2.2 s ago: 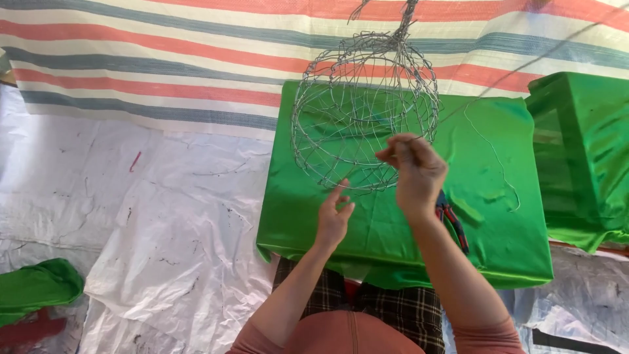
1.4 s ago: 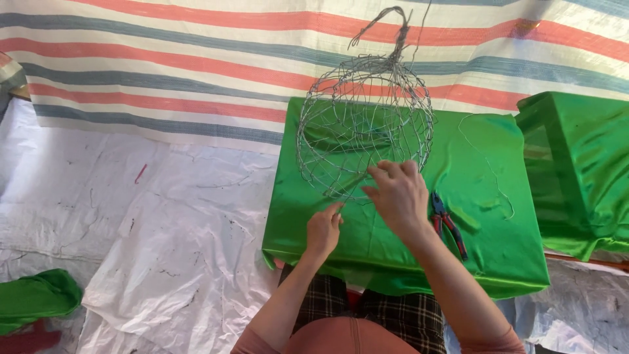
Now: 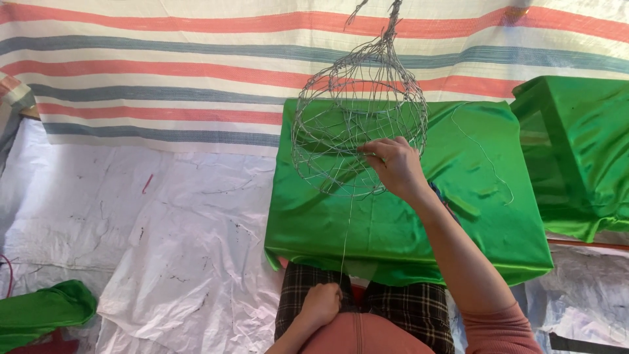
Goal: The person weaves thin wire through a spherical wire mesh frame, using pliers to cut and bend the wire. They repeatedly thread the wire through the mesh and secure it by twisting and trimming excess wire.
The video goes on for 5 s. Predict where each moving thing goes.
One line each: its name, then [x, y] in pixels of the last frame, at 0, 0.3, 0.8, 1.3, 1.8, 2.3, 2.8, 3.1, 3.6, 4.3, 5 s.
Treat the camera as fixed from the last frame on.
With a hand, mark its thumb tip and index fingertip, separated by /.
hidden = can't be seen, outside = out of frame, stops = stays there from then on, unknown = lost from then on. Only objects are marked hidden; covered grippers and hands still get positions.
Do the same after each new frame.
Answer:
round wire mesh cage with hook: [360, 122] [359, 122] [354, 127] [353, 121] [351, 122] [351, 123] [352, 128] [348, 111] [348, 111] [347, 118] [349, 127]
thin silver wire strand: [351, 205] [350, 203] [348, 183] [352, 181] [359, 166] [360, 164] [354, 188] [347, 196] [356, 197] [357, 212] [360, 233]
left hand: [335, 294]/[340, 301] [336, 296]/[338, 299] [344, 174]/[350, 163] [364, 157]/[361, 152] [364, 161]/[361, 160] [363, 158]/[358, 161] [362, 163]/[362, 161] [358, 123]/[356, 125] [360, 129]/[355, 132] [357, 148]/[349, 148] [351, 168]/[347, 132]
right hand: [367, 155]/[361, 147] [369, 144]/[368, 147] [366, 153]/[365, 153] [367, 138]/[368, 136] [383, 104]/[380, 106] [384, 160]/[387, 145] [345, 220]/[341, 220] [346, 241]/[345, 248] [356, 217]/[353, 213] [360, 247]/[357, 232] [365, 265]/[361, 261]

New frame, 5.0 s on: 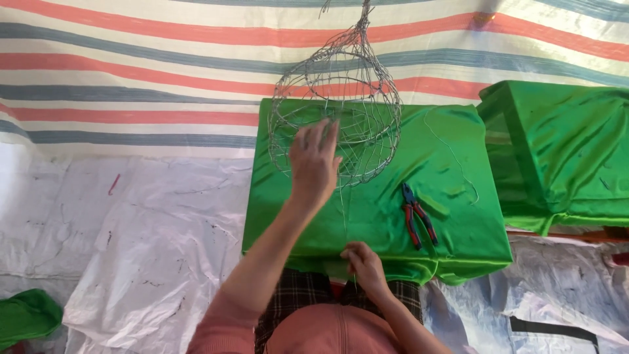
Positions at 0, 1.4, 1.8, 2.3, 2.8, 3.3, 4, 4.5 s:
round wire mesh cage with hook: [335, 115] [332, 126] stops
thin silver wire strand: [345, 221] [326, 222] [336, 185] [332, 163] [333, 166] [334, 179] [335, 189] [337, 189]
left hand: [337, 156]/[334, 120] [333, 187]/[328, 182] [328, 199]/[325, 197] [331, 196]/[327, 193] [339, 198]/[329, 193] [336, 195]/[327, 192] [339, 200]/[336, 195] [337, 201]/[336, 178]
right hand: [350, 252]/[346, 248] [316, 270]/[316, 260] [345, 177]/[345, 185] [336, 117]/[337, 130] [339, 122]/[340, 124] [339, 161]/[335, 156] [335, 189]/[331, 185] [339, 189]/[336, 185]

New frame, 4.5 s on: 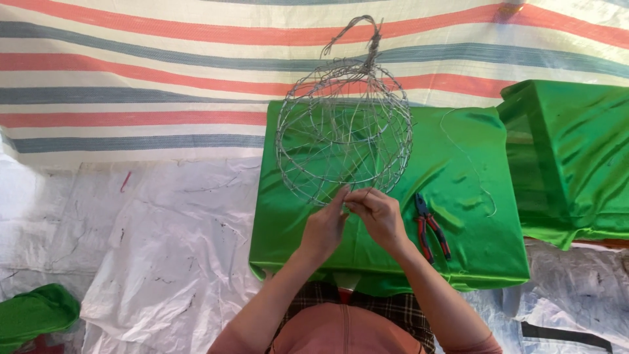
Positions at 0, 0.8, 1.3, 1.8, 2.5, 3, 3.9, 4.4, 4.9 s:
round wire mesh cage with hook: [344, 133] [342, 130] [342, 118] [343, 119] [339, 122] [343, 124] [340, 129] stops
thin silver wire strand: [346, 202] [327, 237] [330, 221] [326, 218] [324, 216] [320, 226] [336, 215] [332, 204] [337, 205]
left hand: [346, 213]/[346, 190] [341, 204]/[346, 209] [340, 190]/[343, 182] [330, 192]/[338, 191] [336, 194]/[340, 191] [347, 196]/[348, 197] [351, 206]/[344, 192] [331, 209]/[336, 187] [336, 205]/[338, 182]
right hand: [348, 202]/[345, 199] [341, 214]/[339, 214] [353, 160]/[353, 164] [350, 160]/[346, 155] [360, 176]/[355, 173] [369, 218]/[349, 218] [342, 225]/[334, 222] [337, 208]/[333, 204] [338, 236]/[336, 223]

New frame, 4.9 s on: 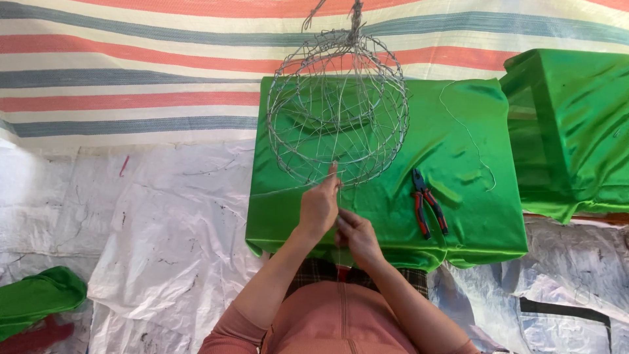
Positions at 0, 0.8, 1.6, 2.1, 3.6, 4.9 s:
round wire mesh cage with hook: [338, 109] [335, 112] [337, 115] [341, 111] [338, 111] [332, 125]
thin silver wire strand: [337, 189] [336, 194] [336, 195] [340, 188] [329, 185] [319, 213]
left hand: [336, 189]/[338, 166] [340, 187]/[343, 183] [337, 187]/[342, 179] [340, 191]/[347, 178] [331, 184]/[336, 191] [342, 212]/[340, 221]
right hand: [339, 220]/[336, 208] [346, 225]/[338, 216] [340, 216]/[333, 212] [338, 182]/[341, 187] [348, 148]/[340, 151] [421, 211]/[436, 211]

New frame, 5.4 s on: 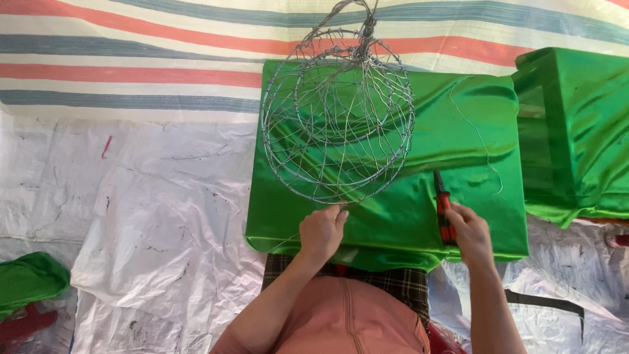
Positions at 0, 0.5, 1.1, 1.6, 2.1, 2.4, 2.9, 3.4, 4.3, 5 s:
thin silver wire strand: [324, 212] [326, 214] [324, 216] [323, 217] [327, 216] [327, 216] [332, 209] [335, 208] stops
red and black pliers: [444, 206] [371, 257] [361, 256] [353, 254] [350, 251] [349, 250] [386, 224] [371, 219] [363, 224] [379, 218]
left hand: [346, 214]/[342, 211] [345, 218]/[343, 214] [347, 218]/[350, 218] [339, 220]/[349, 226] [336, 221]/[341, 230] [334, 223]/[335, 233] [332, 216]/[330, 223] [339, 216]/[335, 220] [340, 213]/[333, 228] [341, 217]/[338, 210]
right hand: [441, 216]/[441, 212] [381, 292]/[371, 271] [388, 285]/[353, 256] [377, 286]/[346, 251] [373, 281]/[338, 247] [370, 274]/[343, 250] [405, 240]/[394, 223] [368, 239]/[369, 219] [338, 197]/[353, 199] [385, 229]/[389, 233]

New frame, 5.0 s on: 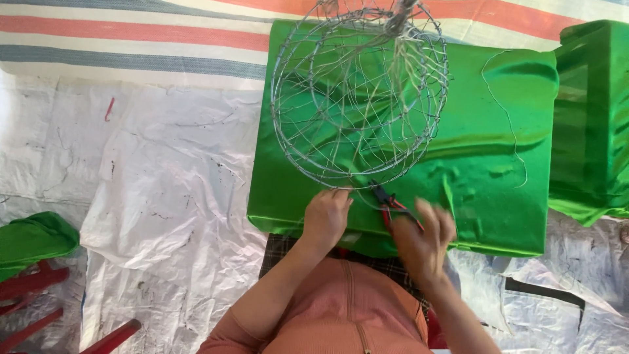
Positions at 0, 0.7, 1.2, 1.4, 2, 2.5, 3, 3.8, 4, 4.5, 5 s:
red and black pliers: [392, 208] [392, 211] [369, 239] [359, 238] [356, 237] [355, 237] [400, 229] [394, 194] stops
left hand: [351, 202]/[348, 194] [354, 203]/[351, 203] [349, 211]/[358, 201] [343, 215]/[351, 222] [346, 207]/[364, 203] [354, 204]/[368, 202] [350, 205]/[353, 199] [349, 206]/[343, 210] [349, 207]/[342, 212] [346, 201]/[343, 209] [339, 199]/[339, 203]
right hand: [397, 219]/[402, 224] [394, 222]/[402, 225] [388, 275]/[392, 262] [382, 276]/[380, 262] [369, 277]/[368, 263] [355, 270]/[358, 266] [404, 243]/[399, 226] [412, 197]/[402, 187] [402, 194]/[404, 191] [408, 201]/[402, 195] [408, 203]/[400, 192]

